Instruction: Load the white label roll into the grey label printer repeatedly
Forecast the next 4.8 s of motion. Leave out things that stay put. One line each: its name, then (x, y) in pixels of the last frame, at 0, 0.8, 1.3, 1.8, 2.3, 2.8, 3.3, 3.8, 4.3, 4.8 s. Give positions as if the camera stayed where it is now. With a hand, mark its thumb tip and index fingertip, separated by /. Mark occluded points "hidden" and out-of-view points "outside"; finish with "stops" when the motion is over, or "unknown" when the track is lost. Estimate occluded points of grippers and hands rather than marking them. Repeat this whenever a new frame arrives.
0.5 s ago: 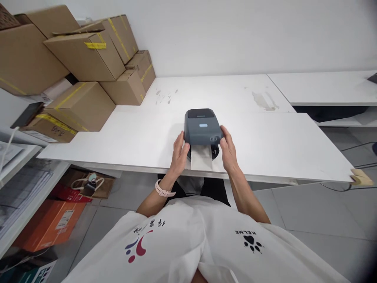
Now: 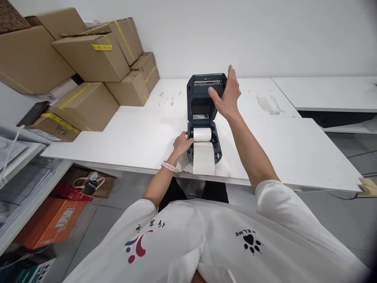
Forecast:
grey label printer: (204, 130) (204, 127) (203, 127) (204, 124) (204, 128) (204, 133) (204, 139) stops
white label roll: (202, 135) (219, 131) (238, 138) (201, 130) (202, 135) (202, 135) hidden hidden hidden hidden
left hand: (191, 140)/(188, 133) (190, 140)/(189, 135) (190, 140)/(189, 135) (190, 140)/(189, 136) (190, 140)/(190, 136) (189, 138)/(189, 139) (199, 144)/(193, 135) (198, 163)/(193, 164) (205, 172)/(202, 185) (204, 165)/(199, 177)
right hand: (210, 91)/(225, 66) (217, 143)/(212, 122) (230, 145)/(237, 130) (204, 139)/(198, 123) (204, 112)/(200, 108) (231, 97)/(218, 97) (211, 144)/(221, 131) (212, 144)/(220, 133) (207, 141)/(219, 125) (206, 141)/(218, 126)

